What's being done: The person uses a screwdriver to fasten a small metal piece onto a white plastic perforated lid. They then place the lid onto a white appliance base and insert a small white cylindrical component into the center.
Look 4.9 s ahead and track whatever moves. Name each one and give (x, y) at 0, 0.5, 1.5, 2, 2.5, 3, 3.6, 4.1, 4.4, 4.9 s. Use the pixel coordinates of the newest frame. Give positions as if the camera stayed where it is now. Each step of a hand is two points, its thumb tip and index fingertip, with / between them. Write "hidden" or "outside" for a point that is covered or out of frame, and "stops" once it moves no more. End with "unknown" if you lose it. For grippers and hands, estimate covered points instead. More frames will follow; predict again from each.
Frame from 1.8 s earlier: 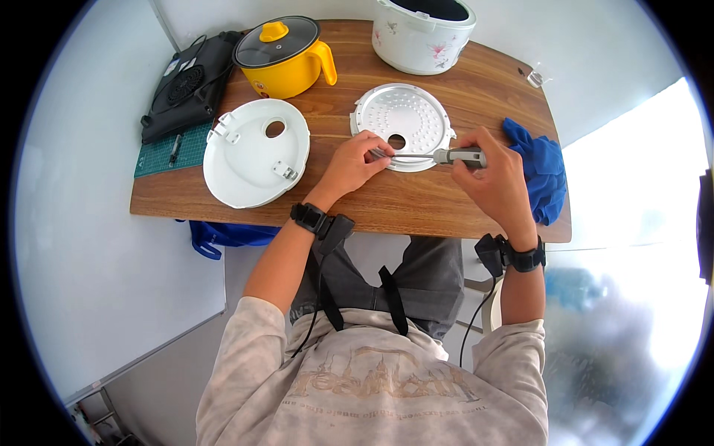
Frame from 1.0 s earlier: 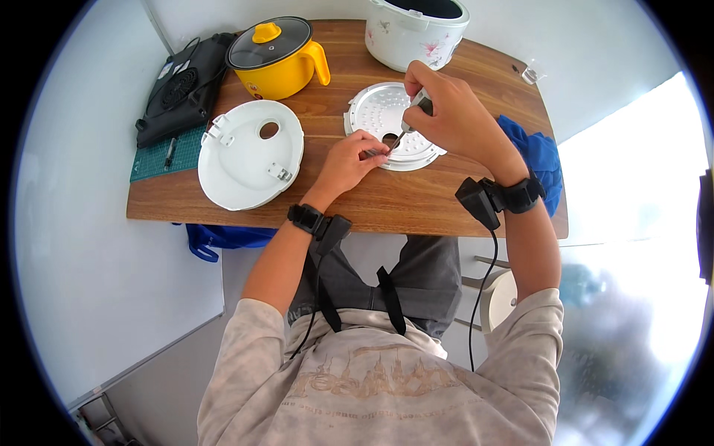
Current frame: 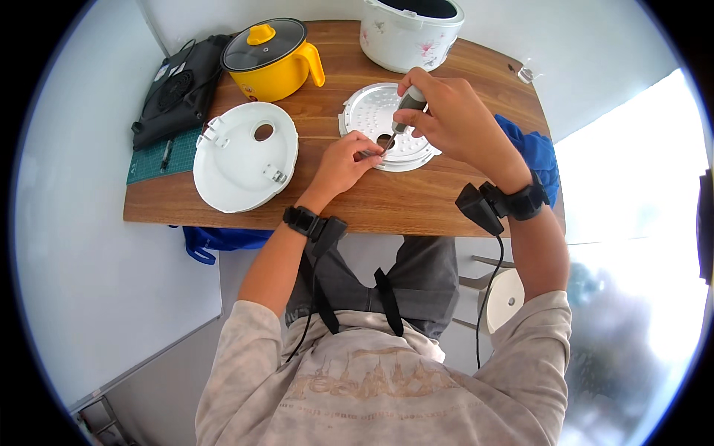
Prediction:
gray-handled screwdriver: (400, 123) (395, 122) (398, 123) (410, 129) (499, 195) (508, 208) (532, 212) (514, 229) (505, 233) (494, 186)
round dimpled inner lid: (389, 126) (387, 126) (388, 127) (388, 125) (393, 124) (391, 126) (429, 157) (436, 204) (430, 212) (413, 213)
left hand: (379, 160)/(379, 153) (378, 160)/(381, 153) (382, 160)/(381, 153) (382, 161)/(383, 154) (401, 162)/(397, 151) (398, 171)/(396, 149) (402, 219)/(406, 183) (376, 270)/(389, 229) (364, 261)/(378, 218) (359, 180)/(357, 163)
right hand: (402, 113)/(409, 95) (393, 111)/(405, 92) (385, 121)/(408, 98) (407, 124)/(426, 104) (510, 189)/(523, 177) (520, 204)/(529, 191) (518, 204)/(519, 193) (480, 213)/(489, 194) (479, 216)/(488, 199) (464, 180)/(481, 151)

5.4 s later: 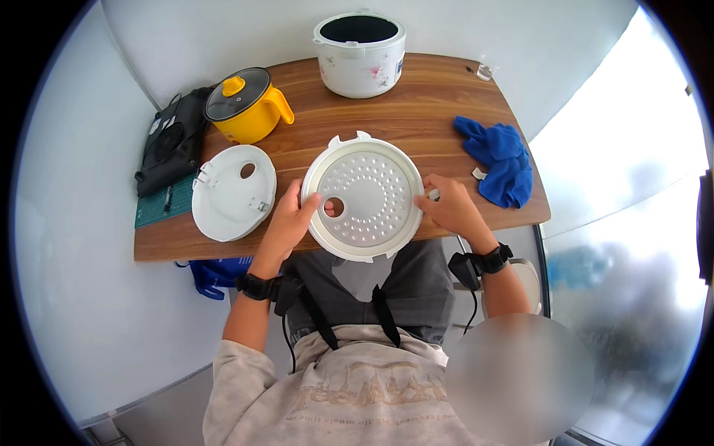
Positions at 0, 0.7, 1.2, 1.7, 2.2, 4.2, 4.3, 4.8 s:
gray-handled screwdriver: (433, 195) (416, 179) (430, 161) (409, 152) hidden hidden hidden (406, 155)
left hand: (318, 193)/(320, 185) (317, 205)/(308, 187) (321, 197)/(312, 186) (320, 195)/(315, 194) (319, 191)/(316, 192) (320, 197)/(335, 183) stops
right hand: (416, 201)/(422, 196) (408, 187)/(410, 183) (414, 156)/(419, 140) (405, 157)/(406, 139) (392, 164)/(389, 150) (382, 173)/(371, 163) (382, 173)/(368, 162) (378, 170)/(354, 169)

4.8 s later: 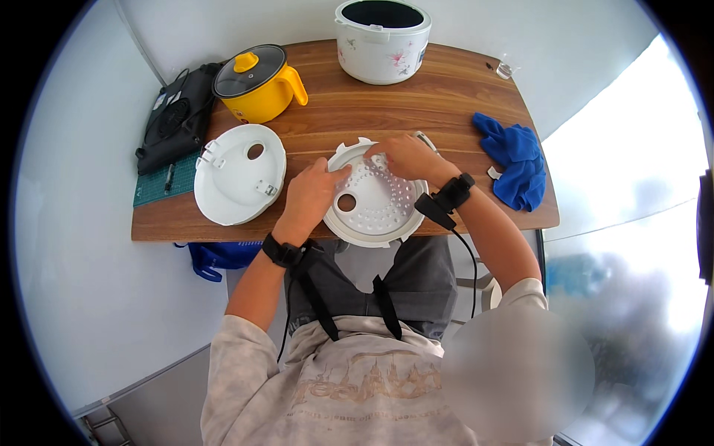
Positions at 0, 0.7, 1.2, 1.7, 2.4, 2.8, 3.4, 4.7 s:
left hand: (335, 183)/(349, 171) (330, 180)/(330, 170) (332, 180)/(326, 164) (338, 188)/(331, 170) (331, 208)/(335, 201) (330, 216)/(333, 204) (332, 231)/(342, 216) (304, 224)/(309, 216)
right hand: (392, 160)/(368, 156) (394, 162)/(380, 147) (395, 157)/(387, 157) (407, 153)/(398, 147) (438, 172)/(437, 154) (428, 184)/(433, 152) (414, 172)/(414, 153) (405, 171)/(406, 155)

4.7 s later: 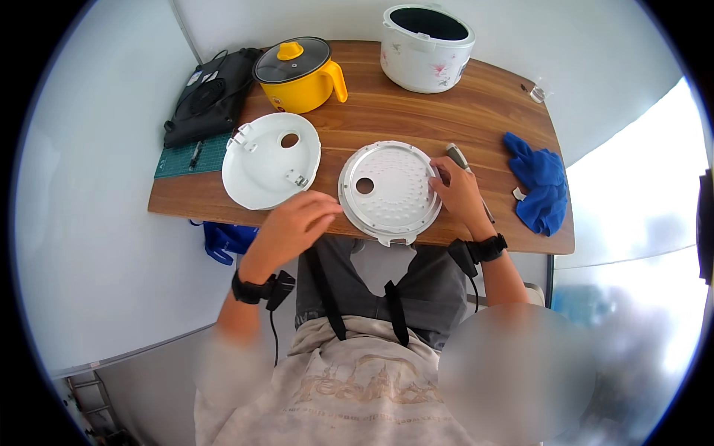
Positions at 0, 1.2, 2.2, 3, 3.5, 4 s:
left hand: (329, 219)/(334, 211) (281, 193)/(277, 187) (349, 201)/(346, 187) (349, 205)/(348, 188) (356, 226)/(358, 193) (367, 241)/(374, 204)

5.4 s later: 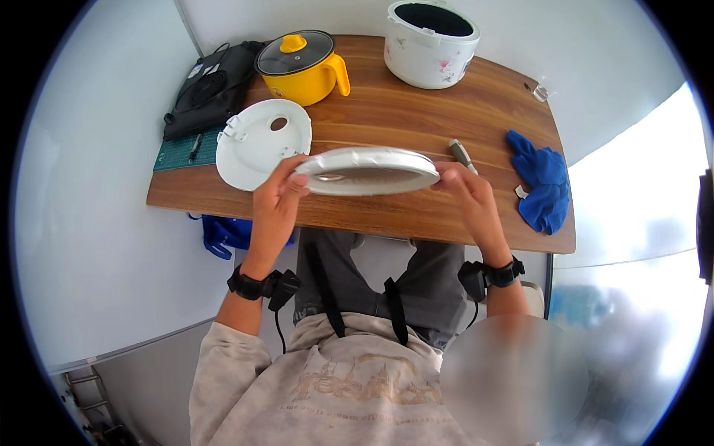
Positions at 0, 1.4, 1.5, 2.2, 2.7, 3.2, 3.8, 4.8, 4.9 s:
round dimpled inner lid: (366, 171) (409, 173) (417, 171) (405, 155) (381, 179) (379, 179) (376, 185) (398, 192) (396, 192)
white plastic outer lid: (263, 144) (291, 159) (301, 164) (367, 184) (367, 194) (374, 187) (372, 185) (386, 185) (384, 185)
left hand: (306, 173)/(309, 156) (248, 166)/(249, 152) (256, 167)/(257, 152) (331, 182)/(329, 158) (318, 188)/(334, 158) (326, 183)/(336, 158) (331, 187)/(336, 160) (343, 235)/(339, 159) (339, 236)/(338, 160)
right hand: (446, 173)/(434, 169) (453, 187)/(448, 168) (459, 187)/(454, 169) (435, 199)/(429, 164) (378, 223)/(363, 191) (363, 227)/(353, 196) (389, 203)/(401, 174) (449, 183)/(448, 175) (449, 184)/(448, 176)

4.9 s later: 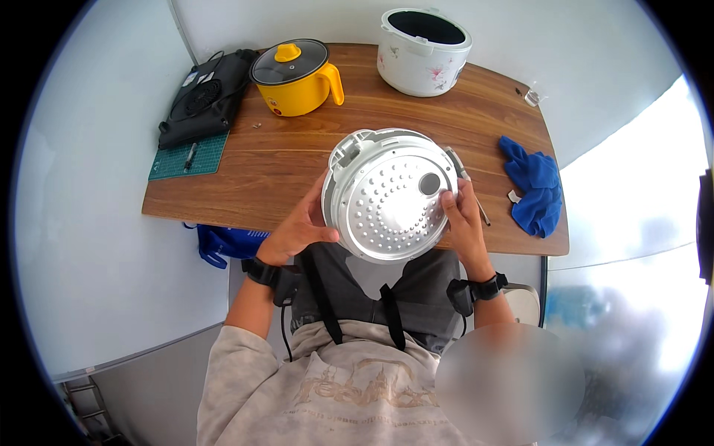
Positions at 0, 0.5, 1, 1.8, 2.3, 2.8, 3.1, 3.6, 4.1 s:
round dimpled inner lid: (395, 198) (396, 200) (391, 199) (392, 200) (400, 202) (403, 198) (401, 198) (385, 195) (381, 196)
white plastic outer lid: (384, 192) (387, 195) (385, 195) (386, 197) (393, 199) (398, 196) (396, 195) (385, 196) (380, 198)
left hand: (342, 240)/(338, 168) (342, 238)/(342, 169) (344, 237)/(340, 170) (344, 248)/(343, 171) (349, 247)/(349, 173) (381, 229)/(357, 169) (374, 221)/(354, 168) (344, 196)/(346, 170) (335, 200)/(339, 174)
right hand: (445, 190)/(443, 183) (447, 191)/(443, 186) (437, 192)/(449, 190) (444, 187)/(448, 187) (451, 187)/(453, 190) (453, 187)/(455, 191) (451, 188)/(454, 192) (438, 177)/(430, 195) (428, 179)/(421, 181)

